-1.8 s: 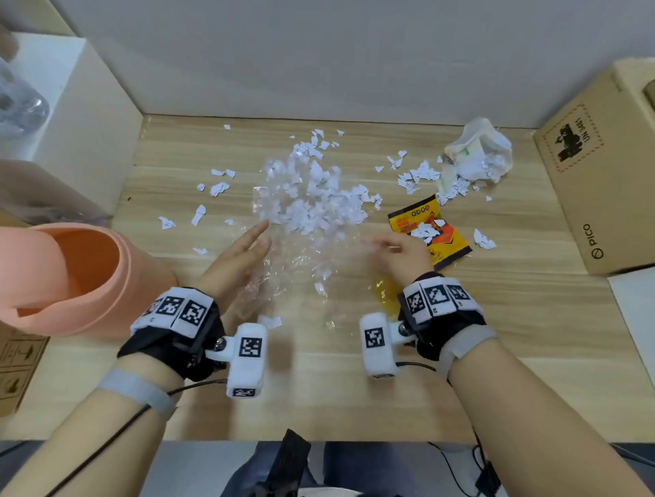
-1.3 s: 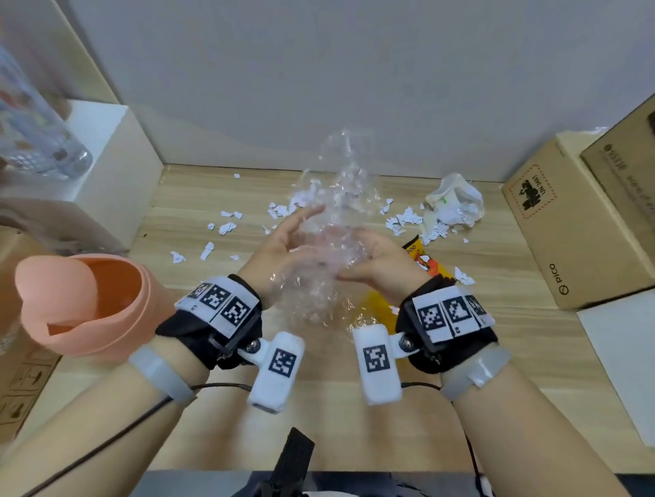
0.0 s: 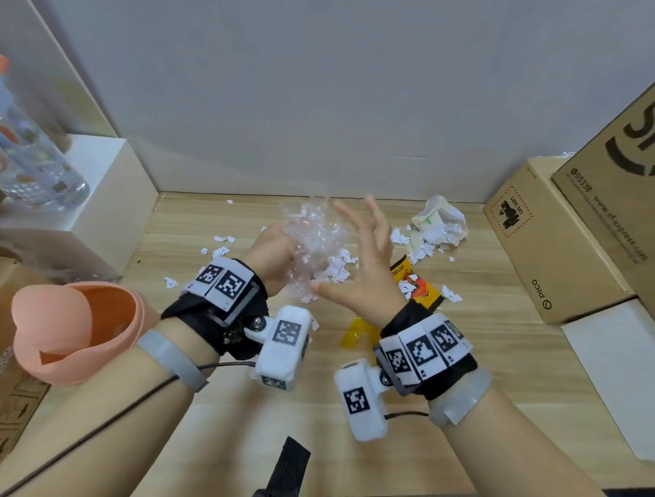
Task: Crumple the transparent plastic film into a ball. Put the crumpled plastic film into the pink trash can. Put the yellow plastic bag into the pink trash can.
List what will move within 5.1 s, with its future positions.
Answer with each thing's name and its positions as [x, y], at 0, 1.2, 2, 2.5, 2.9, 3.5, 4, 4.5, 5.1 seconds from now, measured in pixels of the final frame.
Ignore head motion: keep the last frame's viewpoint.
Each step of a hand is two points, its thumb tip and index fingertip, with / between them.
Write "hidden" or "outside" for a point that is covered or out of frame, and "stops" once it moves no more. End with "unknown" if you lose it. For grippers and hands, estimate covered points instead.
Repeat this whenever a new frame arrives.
transparent plastic film: [312, 244] [325, 244] [188, 280] [183, 280] [181, 285] hidden hidden hidden hidden
pink trash can: [82, 330] [82, 330] [169, 314] [179, 311] [177, 312] [208, 300] [264, 296] [265, 296] [259, 299]
yellow plastic bag: [359, 332] [359, 332] [359, 332] [359, 332] [359, 332] [365, 336] [368, 337] [320, 291] [282, 287]
left hand: [311, 258]/[333, 236] [249, 227]/[262, 199] [130, 284]/[119, 258] [155, 281]/[140, 255] [161, 281]/[141, 257] [190, 269]/[167, 248] [255, 268]/[243, 244] stops
right hand: [304, 284]/[330, 204] [330, 259]/[314, 258] [197, 291]/[173, 273] [181, 291]/[197, 260] [185, 309]/[195, 287] [273, 287]/[276, 268] [370, 350]/[388, 313] [338, 291]/[325, 267] [297, 284]/[283, 290]

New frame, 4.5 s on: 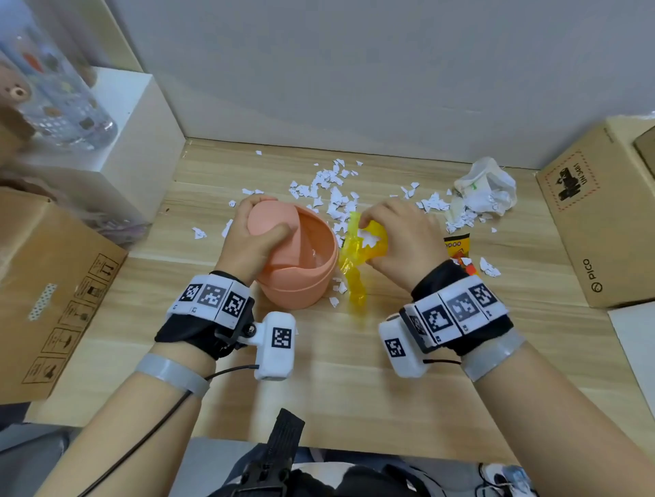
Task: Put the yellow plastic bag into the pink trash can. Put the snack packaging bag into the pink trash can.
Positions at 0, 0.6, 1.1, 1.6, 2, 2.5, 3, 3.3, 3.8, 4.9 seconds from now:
yellow plastic bag: [359, 253] [318, 246] [312, 238] [318, 245] [321, 249] [324, 254] [324, 254] [324, 254] [324, 254] hidden
yellow and black snack bag: [458, 251] [458, 251] [458, 251] [458, 251] [458, 251] [447, 263] [435, 273] [418, 265] [367, 218] [317, 231]
right hand: [374, 255]/[361, 228] [330, 244]/[315, 249] [328, 239]/[305, 212] [300, 290]/[326, 281] [308, 309]/[329, 288] [434, 276]/[469, 258] [435, 298]/[466, 280] [435, 288]/[435, 282] [393, 239]/[390, 223] [336, 236]/[320, 251]

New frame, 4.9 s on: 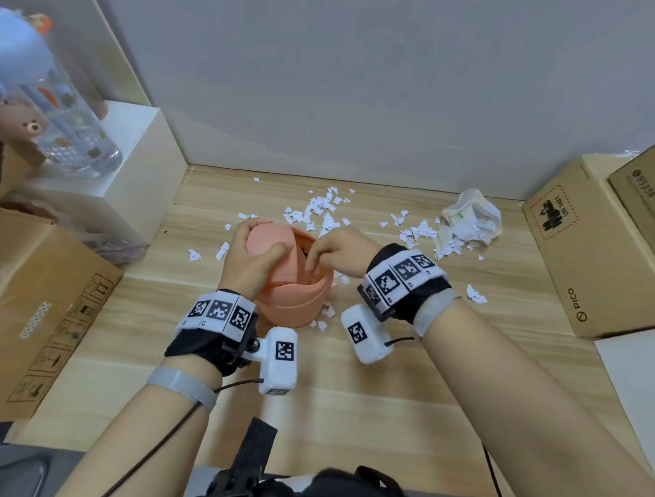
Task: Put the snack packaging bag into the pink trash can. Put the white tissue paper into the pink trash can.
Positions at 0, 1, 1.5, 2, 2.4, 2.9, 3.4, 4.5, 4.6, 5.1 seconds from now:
pink trash can: [291, 275] [303, 255] [301, 263] [288, 279] [289, 279] [288, 279] [285, 278] [282, 274] [281, 274] [267, 267]
yellow and black snack bag: [306, 256] [320, 252] [320, 252] hidden hidden hidden hidden hidden hidden hidden
crumpled white tissue: [471, 218] [454, 224] [405, 180] [323, 259] [311, 260] [315, 257] [313, 255] [312, 268] hidden hidden
left hand: [285, 245]/[272, 221] [298, 234]/[281, 211] [294, 234]/[281, 211] [290, 245]/[273, 224] [285, 243]/[271, 223] [289, 243]/[272, 223] [290, 245]/[275, 223] [287, 246]/[276, 221] [285, 246]/[275, 221] [251, 245]/[246, 218]
right hand: [323, 262]/[306, 276] [433, 248]/[436, 239] [386, 198]/[396, 180] [313, 241]/[337, 228] [320, 248]/[318, 247] [321, 260]/[319, 233] [325, 253]/[319, 250] [306, 314]/[306, 289] [307, 307]/[319, 292] [293, 291]/[295, 249]

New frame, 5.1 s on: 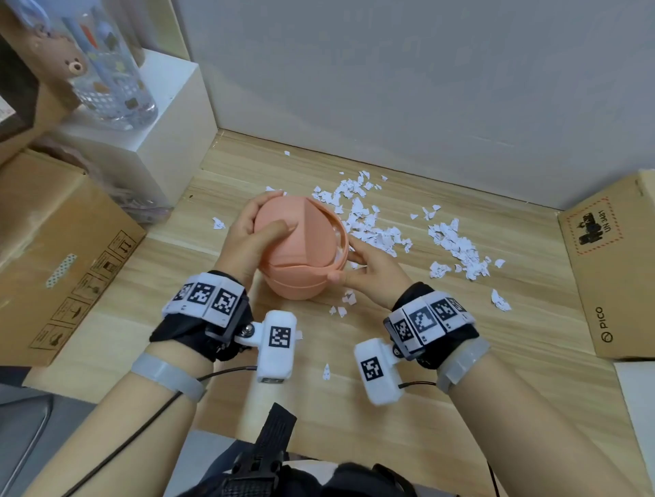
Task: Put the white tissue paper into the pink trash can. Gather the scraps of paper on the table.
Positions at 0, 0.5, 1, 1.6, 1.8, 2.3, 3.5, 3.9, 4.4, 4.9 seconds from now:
pink trash can: [301, 247] [188, 250] [159, 249] stops
white paper scraps: [363, 217] [363, 217] [363, 217] [363, 217] [363, 217] [363, 217] [379, 235] [370, 241] [374, 237] [364, 244]
left hand: [293, 223]/[287, 193] [142, 209]/[149, 196] [245, 221]/[254, 203] [317, 300]/[324, 305] [319, 269]/[323, 260] [248, 223]/[218, 208] [372, 248]/[369, 243] [274, 187]/[253, 174] [361, 193]/[354, 170] [358, 181]/[351, 167]
right hand: [324, 275]/[329, 232] [209, 268]/[219, 228] [309, 303]/[304, 296] [334, 312]/[325, 309] [340, 284]/[335, 273] [452, 269]/[483, 260] [379, 256]/[376, 246] [478, 258]/[506, 254] [402, 221]/[418, 199] [374, 188]/[387, 172]

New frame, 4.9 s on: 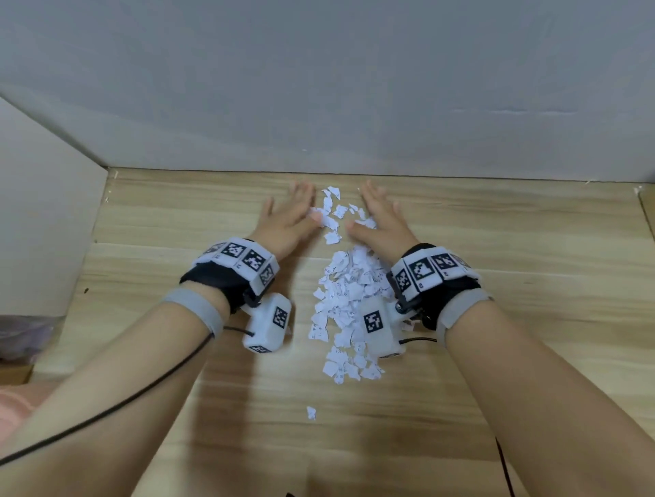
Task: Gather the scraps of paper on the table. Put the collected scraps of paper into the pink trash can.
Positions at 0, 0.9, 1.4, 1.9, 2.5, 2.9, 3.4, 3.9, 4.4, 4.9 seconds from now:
pink trash can: [14, 405] [14, 405] [14, 405] [14, 405] [14, 405] [125, 389] [196, 369] [205, 385] stops
white paper scraps: [348, 297] [352, 395] [347, 393] [354, 425] outside outside outside outside [324, 455] outside
left hand: [321, 213]/[310, 183] [326, 361]/[325, 314] [309, 356]/[297, 310] [338, 405]/[326, 348] outside [15, 454]/outside [170, 482]/[106, 351] [162, 465]/[94, 374] [158, 469]/[82, 383] [157, 464]/[84, 384]
right hand: [347, 220]/[364, 183] [364, 365]/[373, 309] [383, 301]/[394, 263] [357, 392]/[349, 350] [163, 448]/[145, 425] [92, 493]/[85, 430] outside/[197, 426] [310, 444]/[318, 346] [363, 420]/[343, 389] [215, 423]/[213, 387]

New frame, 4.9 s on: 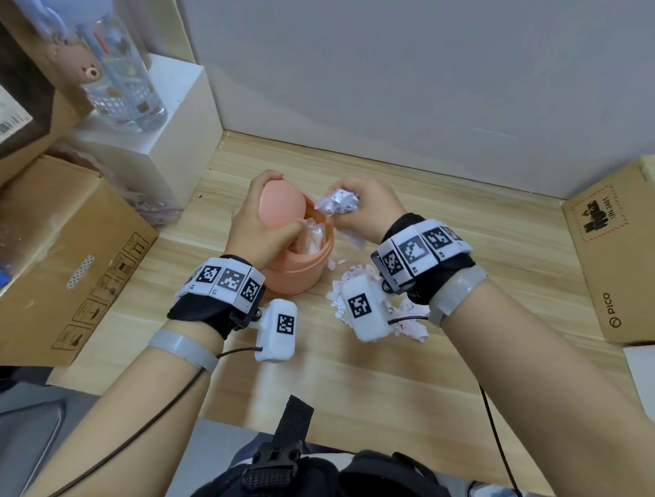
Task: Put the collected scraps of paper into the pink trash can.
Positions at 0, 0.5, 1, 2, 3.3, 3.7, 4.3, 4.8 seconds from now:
pink trash can: [295, 239] [287, 237] [284, 235] [294, 235] [292, 237] [293, 235] [292, 234] [274, 231]
white paper scraps: [338, 203] [310, 221] [369, 298] [369, 298] [317, 210] [345, 294] [359, 305] [351, 295]
left hand: [306, 221]/[287, 173] [307, 223]/[286, 171] [307, 217]/[283, 172] [306, 212]/[284, 171] [307, 215]/[285, 172] [303, 214]/[281, 173] [300, 215]/[279, 173] [281, 214]/[258, 172]
right hand: [328, 219]/[328, 204] [311, 239]/[309, 204] [294, 256]/[285, 226] [374, 305]/[401, 262] [306, 222]/[304, 192] [347, 230]/[341, 204] [390, 301]/[407, 274] [360, 280]/[386, 251]

